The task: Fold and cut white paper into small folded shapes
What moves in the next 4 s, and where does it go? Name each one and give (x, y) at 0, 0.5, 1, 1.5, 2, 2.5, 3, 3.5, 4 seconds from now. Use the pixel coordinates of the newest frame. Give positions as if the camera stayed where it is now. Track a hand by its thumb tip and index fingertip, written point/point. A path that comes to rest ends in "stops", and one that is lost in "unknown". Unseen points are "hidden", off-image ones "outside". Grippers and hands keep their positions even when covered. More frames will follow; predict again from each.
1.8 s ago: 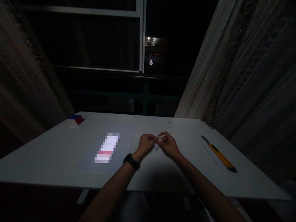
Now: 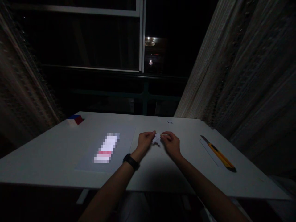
left hand: (156, 132)/(156, 138) (159, 138)/(156, 137) (158, 136)/(157, 136) (157, 133)/(156, 140) (156, 134)/(156, 138) (160, 138)/(155, 144) (155, 132)/(153, 138) (158, 134)/(154, 142) (158, 134)/(156, 143)
right hand: (161, 135)/(162, 135) (161, 137)/(162, 134) (161, 137)/(162, 133) (161, 138)/(162, 135) (161, 138)/(162, 135) (161, 138)/(161, 135) (157, 142)/(154, 136) (156, 144)/(155, 140) (157, 142)/(156, 141)

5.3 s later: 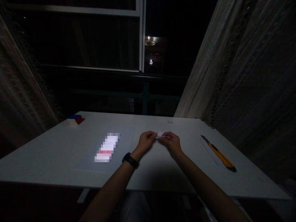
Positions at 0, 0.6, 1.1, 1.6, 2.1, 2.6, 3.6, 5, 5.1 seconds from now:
small folded white paper: (160, 135) (162, 137) (162, 137) (158, 139) (158, 140) (156, 141) (158, 139) (157, 141) (157, 141)
left hand: (157, 135)/(158, 137) (161, 137)/(159, 137) (161, 141)/(159, 139) (157, 137)/(156, 135) (158, 136)/(156, 141) (159, 136)/(156, 141) (161, 137)/(159, 137) (157, 137)/(157, 139) (157, 137)/(157, 139)
right hand: (160, 138)/(163, 136) (159, 140)/(166, 136) (155, 144)/(161, 137) (154, 143)/(157, 136) (154, 144)/(158, 137) (153, 143)/(156, 148) (155, 141)/(156, 144) (157, 139)/(161, 138) (157, 140)/(161, 138)

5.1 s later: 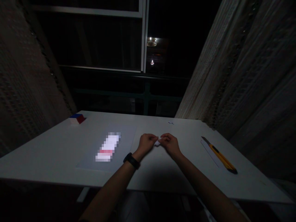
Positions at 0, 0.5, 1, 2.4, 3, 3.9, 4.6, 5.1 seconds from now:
small folded white paper: (158, 142) (161, 138) (161, 142) (161, 138) (161, 138) (160, 135) (162, 137) (159, 138)
left hand: (158, 138)/(158, 140) (160, 137)/(160, 144) (160, 140)/(158, 146) (160, 135)/(158, 143) (161, 137)/(158, 144) (158, 133)/(157, 140) (160, 141)/(160, 135) (161, 141)/(159, 136)
right hand: (158, 141)/(162, 138) (162, 137)/(166, 135) (160, 140)/(162, 143) (160, 137)/(162, 143) (159, 138)/(159, 143) (158, 139)/(159, 134) (164, 134)/(164, 140) (161, 136)/(161, 136)

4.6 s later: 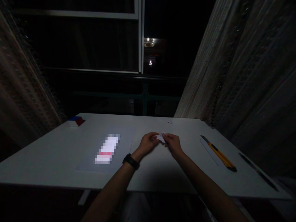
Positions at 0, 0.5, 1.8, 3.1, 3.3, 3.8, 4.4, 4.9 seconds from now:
right hand: (163, 134)/(163, 140) (160, 136)/(159, 136) (160, 138)/(159, 136) (160, 141)/(159, 137) stops

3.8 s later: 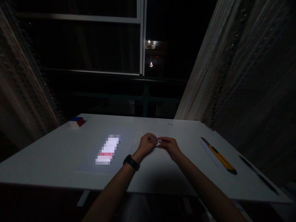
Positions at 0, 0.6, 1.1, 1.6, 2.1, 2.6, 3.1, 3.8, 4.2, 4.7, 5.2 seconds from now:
left hand: (157, 142)/(157, 140) (157, 141)/(156, 140) (160, 141)/(158, 139) (158, 140)/(157, 138) (159, 140)/(157, 138) (158, 140)/(157, 137) (160, 140)/(158, 137) (160, 140)/(159, 138) (160, 139)/(159, 138) (160, 139)/(159, 138) (158, 138)/(158, 133)

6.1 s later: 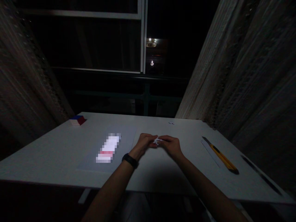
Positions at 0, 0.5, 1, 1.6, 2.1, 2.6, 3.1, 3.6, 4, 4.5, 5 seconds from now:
small folded white paper: (157, 141) (157, 141) (158, 139) (160, 138) stops
left hand: (158, 136)/(156, 141) (159, 135)/(157, 141) (159, 135)/(158, 140) (162, 139)/(161, 136) stops

